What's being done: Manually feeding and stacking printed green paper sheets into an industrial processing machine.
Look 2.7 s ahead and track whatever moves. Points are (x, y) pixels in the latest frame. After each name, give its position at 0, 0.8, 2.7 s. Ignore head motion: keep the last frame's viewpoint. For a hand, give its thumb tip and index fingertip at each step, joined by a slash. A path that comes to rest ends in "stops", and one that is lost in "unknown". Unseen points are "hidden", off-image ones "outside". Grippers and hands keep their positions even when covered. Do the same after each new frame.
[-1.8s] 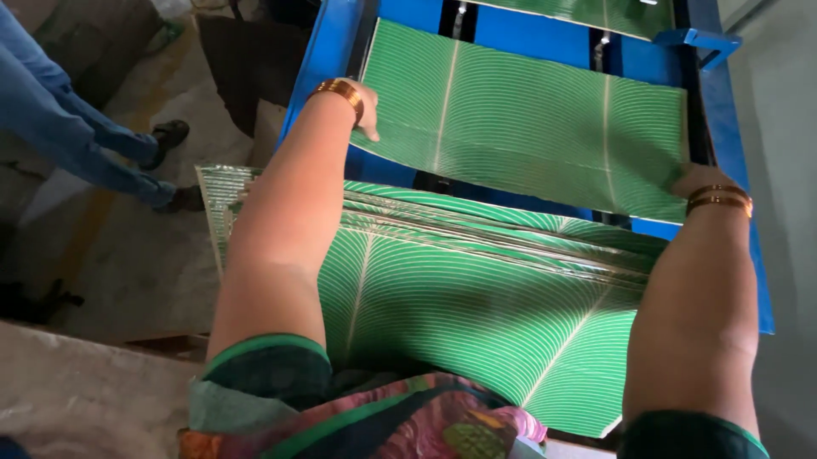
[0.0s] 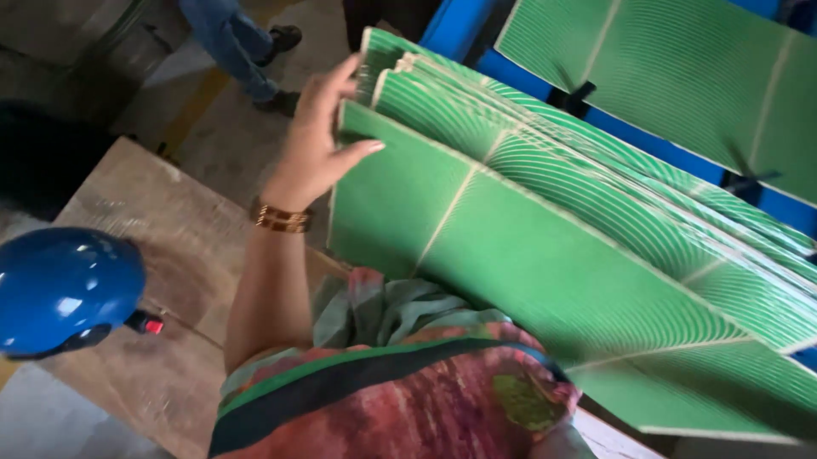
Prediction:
green leaf-print paper sheet: (536, 280) (539, 254) (745, 1)
left hand: (381, 143)/(364, 68) (347, 230)/(358, 217) unknown
right hand: (777, 393)/(795, 377) (678, 409)/(723, 396) outside

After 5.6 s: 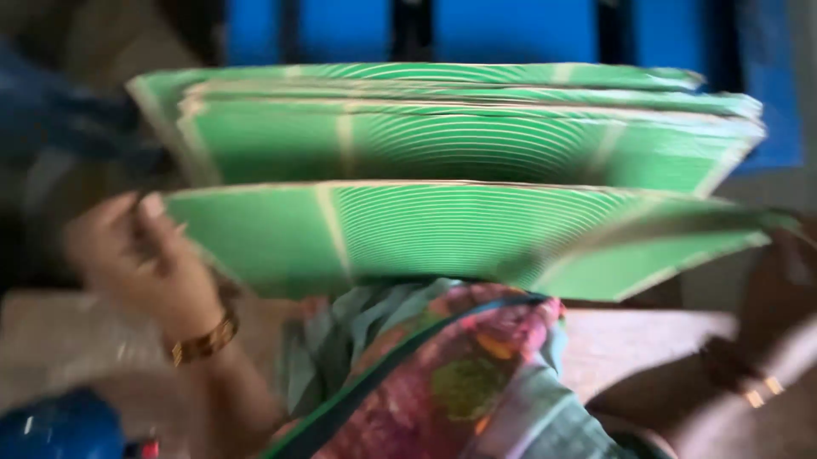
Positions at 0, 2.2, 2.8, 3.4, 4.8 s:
green leaf-print paper sheet: (460, 238) outside outside (520, 30) outside
green leaf-print paper sheet: (472, 150) (472, 150) (472, 150) (472, 150) (469, 227)
left hand: (148, 200)/(141, 206) outside (346, 37)/outside (352, 66)/(357, 8) (257, 175)/(239, 157)
right hand: (770, 252)/(781, 239) outside (707, 21)/outside (684, 87)/(684, 49) (732, 194)/(749, 170)

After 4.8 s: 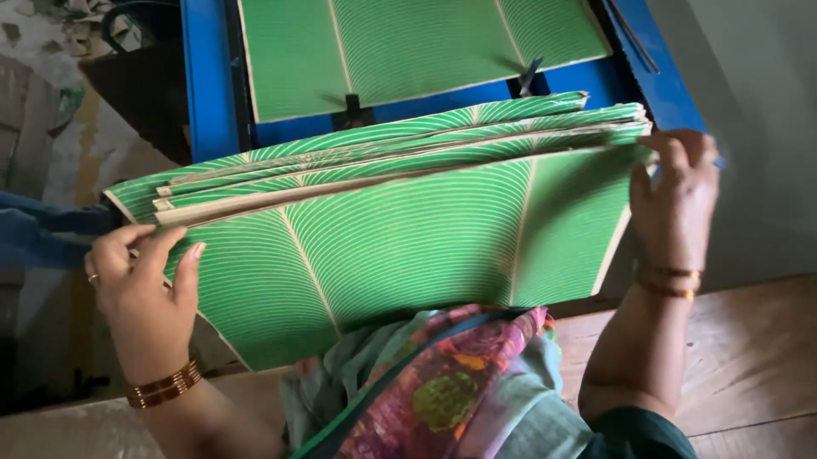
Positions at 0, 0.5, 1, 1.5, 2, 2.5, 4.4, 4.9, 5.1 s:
green leaf-print paper sheet: (415, 252) (416, 297) (425, 279) (421, 244) (424, 69) outside (387, 71) (309, 53) (309, 53)
left hand: (204, 249)/(183, 236) (153, 304)/(124, 312) (172, 380)/(174, 353) (229, 382)/(237, 359) (132, 133)/(81, 108) unknown

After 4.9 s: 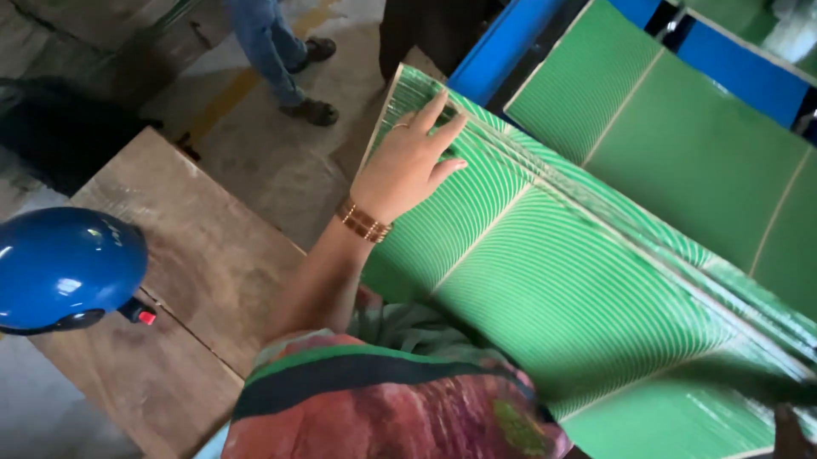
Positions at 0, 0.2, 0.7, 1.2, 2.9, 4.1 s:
green leaf-print paper sheet: (574, 306) (574, 306) (564, 319) (547, 313) outside (695, 161)
left hand: (466, 161)/(461, 113) (455, 165)/(454, 124) (409, 167)/(412, 128) (351, 259)/(367, 249) unknown

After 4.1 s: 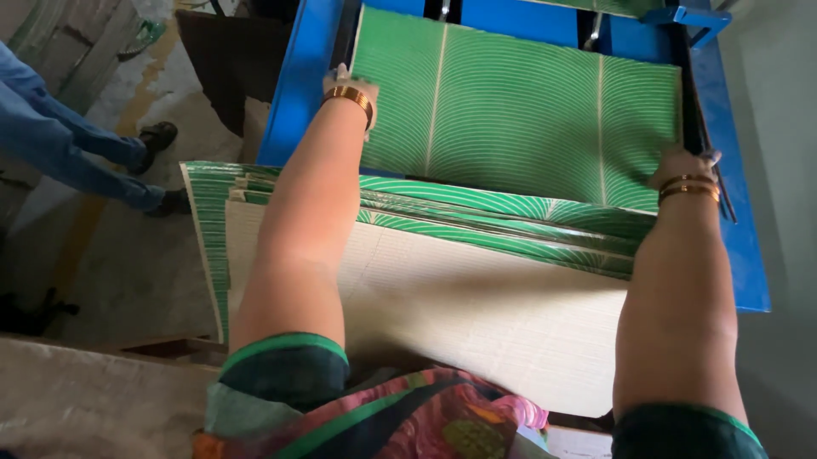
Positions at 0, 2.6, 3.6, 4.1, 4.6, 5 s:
green leaf-print sheet with brown back: (460, 316) (452, 427) hidden hidden (587, 79) (532, 127)
green leaf-print paper sheet: hidden outside (423, 393) (481, 396) stops
left hand: (362, 137)/(373, 81) (311, 388)/(358, 313) (393, 321)/(429, 277) (386, 347)/(415, 308) (394, 179)/(388, 150) (403, 125)/(397, 96)
right hand: (655, 178)/(664, 150) (587, 410)/(604, 360) unknown

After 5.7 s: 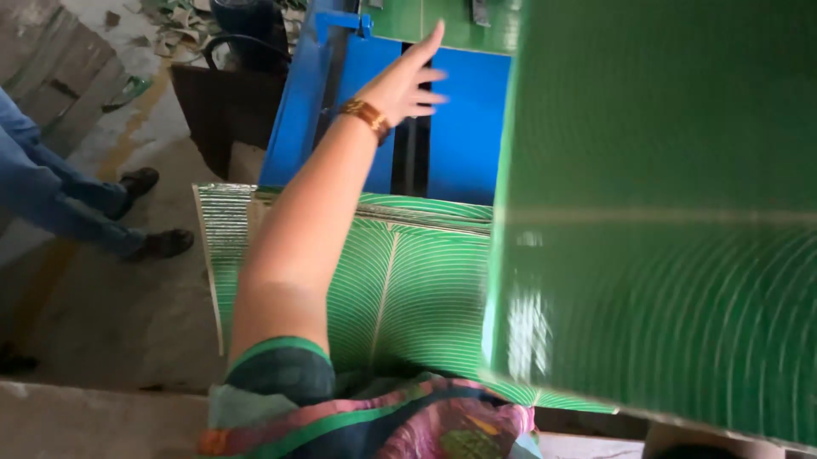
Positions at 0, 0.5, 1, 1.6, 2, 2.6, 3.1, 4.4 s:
green leaf-print sheet with brown back: (540, 109) (571, 89) (569, 102) (530, 228) (549, 209) (528, 231) (505, 239) (490, 102)
left hand: (444, 31)/(432, 38) (353, 34)/(356, 30) (441, 76)/(455, 64) (320, 255)/(295, 197) (406, 303)/(390, 234) (392, 329)/(396, 283) (348, 339)/(360, 305) (349, 140)/(341, 106)

